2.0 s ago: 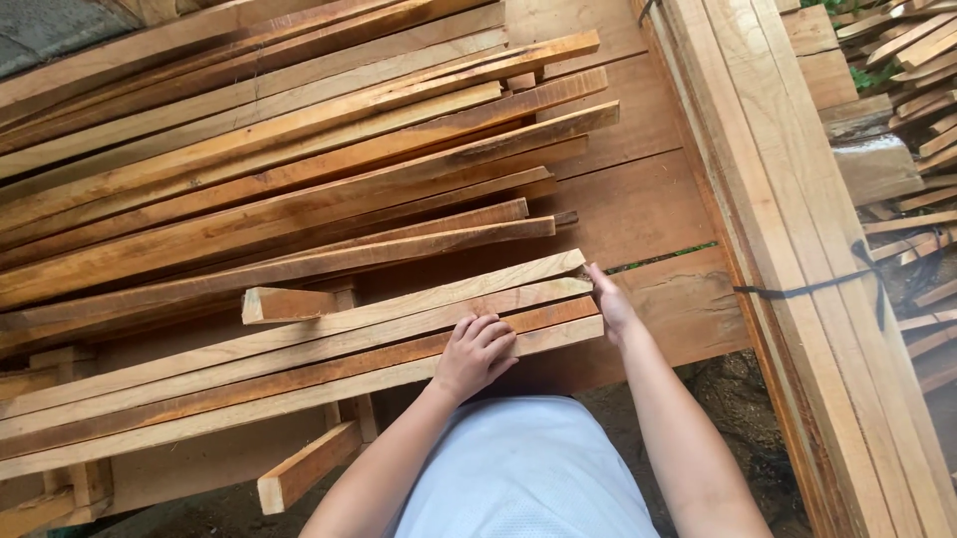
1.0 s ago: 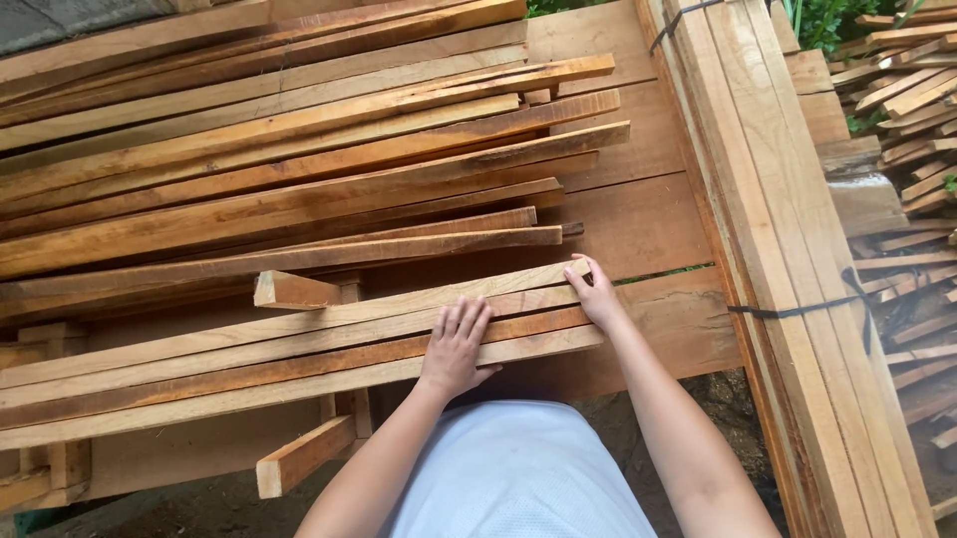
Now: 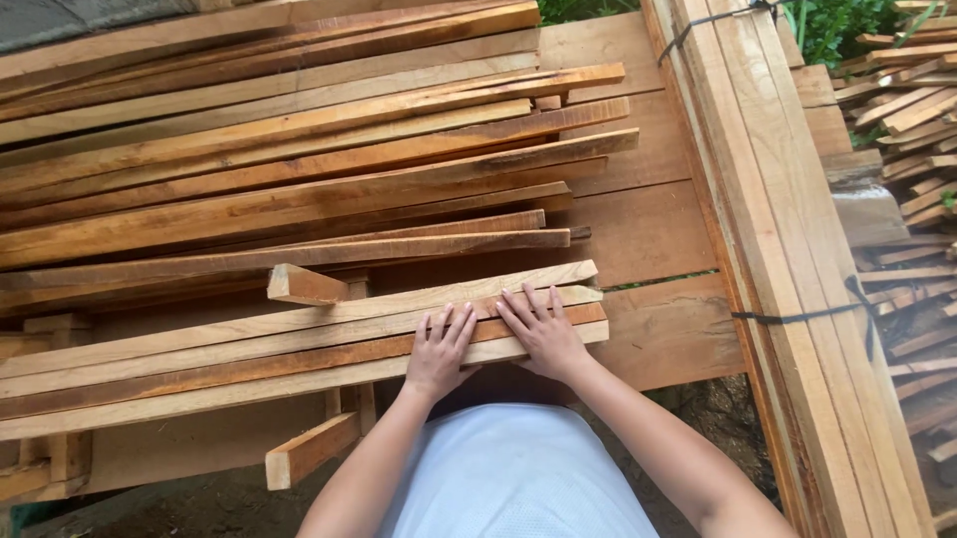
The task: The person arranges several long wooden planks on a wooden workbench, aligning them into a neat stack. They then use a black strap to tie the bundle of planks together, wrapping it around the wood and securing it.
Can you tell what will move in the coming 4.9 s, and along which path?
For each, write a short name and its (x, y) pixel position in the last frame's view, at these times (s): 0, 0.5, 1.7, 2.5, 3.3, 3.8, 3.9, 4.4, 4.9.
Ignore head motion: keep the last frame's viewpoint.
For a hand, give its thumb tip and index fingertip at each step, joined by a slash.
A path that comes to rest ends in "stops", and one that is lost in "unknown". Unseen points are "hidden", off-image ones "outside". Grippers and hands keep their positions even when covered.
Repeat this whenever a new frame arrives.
bundle of long wooden planks: (247, 363) (247, 359) (266, 358) (266, 358) (266, 358) (266, 358) (266, 358) (253, 364) (225, 377)
left hand: (476, 369)/(476, 314) (479, 373)/(458, 308) (247, 408)/(245, 343) (220, 435)/(193, 358) (159, 434)/(147, 368) (153, 426)/(150, 370) (131, 425)/(129, 390) (43, 376)/(119, 391) outside/(86, 395)
right hand: (519, 364)/(498, 305) (494, 374)/(487, 302) (366, 404)/(379, 327) (295, 388)/(324, 327) (193, 433)/(171, 365) (188, 425)/(171, 361) (131, 427)/(145, 382) (309, 375)/(327, 368) (292, 386)/(329, 384)

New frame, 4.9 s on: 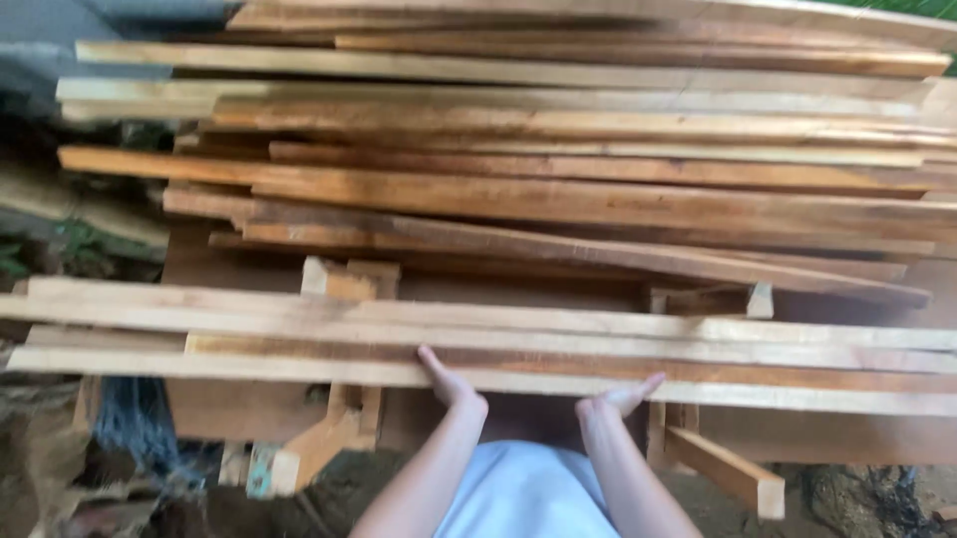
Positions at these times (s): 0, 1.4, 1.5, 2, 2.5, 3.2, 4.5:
bundle of long wooden planks: (493, 353) (485, 349) (483, 352) (471, 346) (495, 345) (524, 347) (523, 340)
left hand: (415, 332)/(433, 358) (427, 341)/(439, 366) (426, 341)/(438, 363) (427, 340)/(438, 363) (433, 345)/(444, 366) (563, 330)/(544, 322) (539, 390)/(550, 333)
right hand: (666, 383)/(641, 380) (476, 320)/(509, 317) (467, 316)/(502, 317) (478, 318)/(501, 294) (507, 350)/(516, 315) (630, 374)/(610, 383) (661, 343)/(620, 366)

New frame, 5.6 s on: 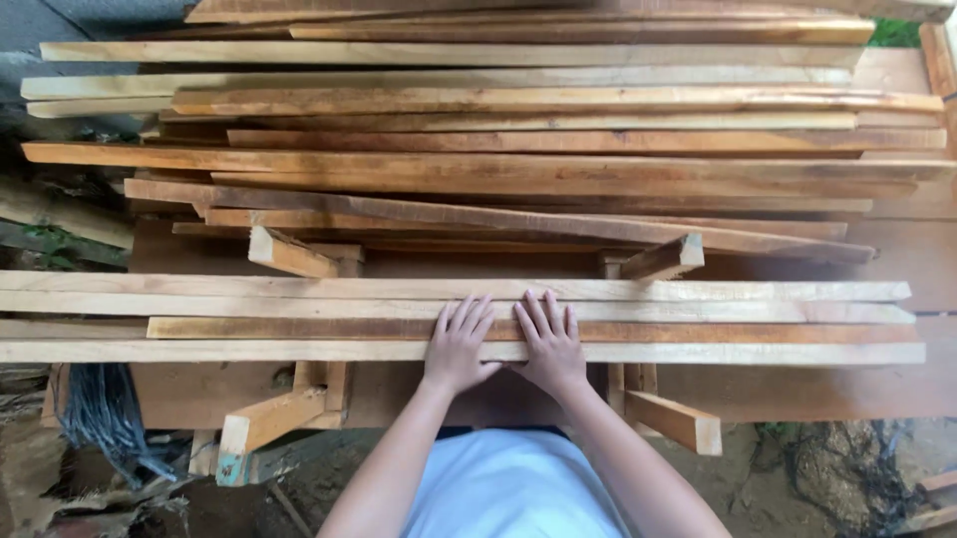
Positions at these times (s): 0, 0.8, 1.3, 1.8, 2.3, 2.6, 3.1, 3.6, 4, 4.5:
bundle of long wooden planks: (471, 321) (385, 331) (378, 337) (378, 329) (371, 338) (382, 339) (393, 336) (432, 339) (414, 338) (453, 344)
left hand: (498, 364)/(493, 311) (186, 327)/(206, 342) (198, 339)/(223, 369) (156, 348)/(187, 357) (142, 359)/(160, 386) (139, 372)/(181, 378) (144, 352)/(195, 375) (177, 363)/(213, 355) (212, 329)/(173, 298) (454, 376)/(470, 331)
right hand: (512, 367)/(517, 306) (193, 319)/(226, 283) (146, 295)/(215, 299) (139, 288)/(186, 294) (106, 326)/(117, 280) (148, 338)/(206, 312) (159, 320)/(219, 306) (244, 410)/(243, 394) (443, 375)/(438, 389) (550, 333)/(536, 342)

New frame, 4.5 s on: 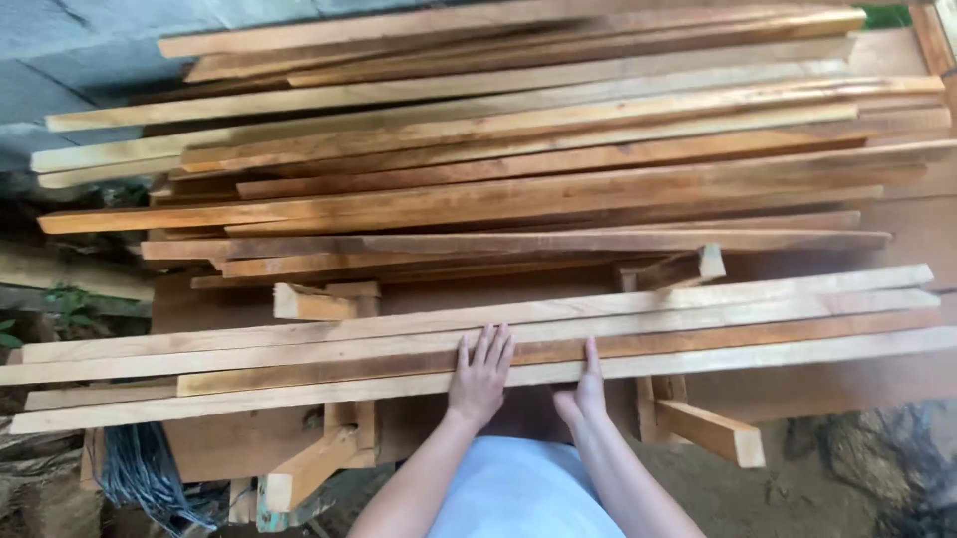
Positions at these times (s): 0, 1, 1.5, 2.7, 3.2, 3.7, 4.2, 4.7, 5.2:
bundle of long wooden planks: (493, 351) (465, 343) (467, 356) (492, 349) (494, 343) (487, 351) (491, 349) stops
left hand: (499, 383)/(512, 338) (404, 350)/(414, 340) (401, 353)/(417, 346) (548, 388)/(525, 302) (548, 385)/(535, 305) (619, 294)/(579, 301) (612, 317)/(582, 299) (618, 315)/(600, 277) (533, 378)/(552, 318)
right hand: (594, 334)/(576, 343) (436, 321)/(459, 292) (425, 327)/(446, 308) (618, 365)/(587, 356) (613, 334)/(591, 334) (662, 343)/(628, 333) (660, 335)/(634, 332) (649, 330)/(624, 333) (632, 326)/(605, 329)

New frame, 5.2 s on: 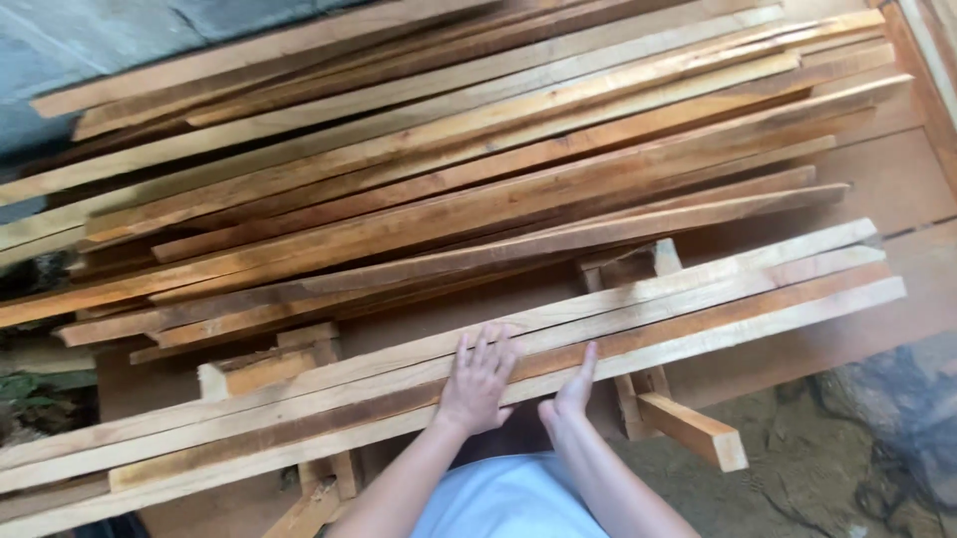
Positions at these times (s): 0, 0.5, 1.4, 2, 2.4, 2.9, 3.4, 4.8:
bundle of long wooden planks: (471, 369) (456, 357) stops
left hand: (508, 410)/(518, 345) (473, 418)/(446, 361) (418, 419)/(420, 373) (324, 526)/(321, 510) (208, 480)/(168, 451) (216, 481)/(176, 447) outside outside
right hand: (601, 343)/(577, 344) (500, 438)/(504, 406) (450, 433)/(445, 356) (271, 456)/(273, 437) (217, 487)/(194, 400) (234, 477)/(202, 395) outside outside/(103, 535)

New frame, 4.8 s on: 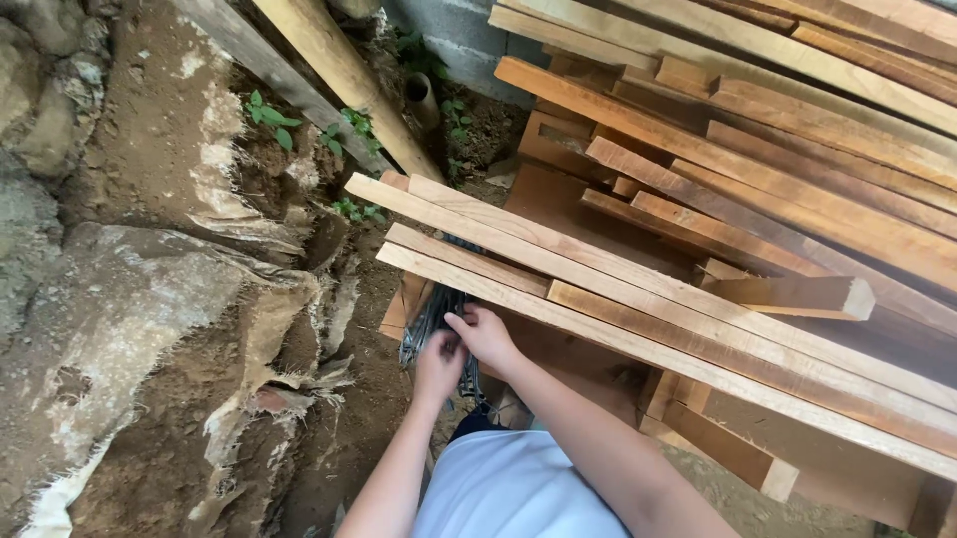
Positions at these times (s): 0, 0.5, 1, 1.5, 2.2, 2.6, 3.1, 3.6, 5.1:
black strap: (456, 321) (529, 320) (677, 233) (650, 281) (640, 268) (636, 258) (585, 380) (662, 309) (654, 238)
left hand: (464, 346)/(460, 344) (454, 339)/(451, 342) (518, 333)/(521, 337) (553, 327)/(574, 317) (557, 315)/(571, 303) (573, 340)/(586, 329) (585, 351)/(608, 369) (655, 319)/(657, 280) (677, 276)/(668, 315)
right hand: (450, 319)/(458, 317) (538, 331)/(528, 341) (673, 221)/(674, 223) (609, 238)/(601, 242) (605, 261)/(612, 266) (615, 256)/(628, 265) (658, 275)/(656, 276) (677, 298)/(655, 295) (665, 241)/(642, 238)

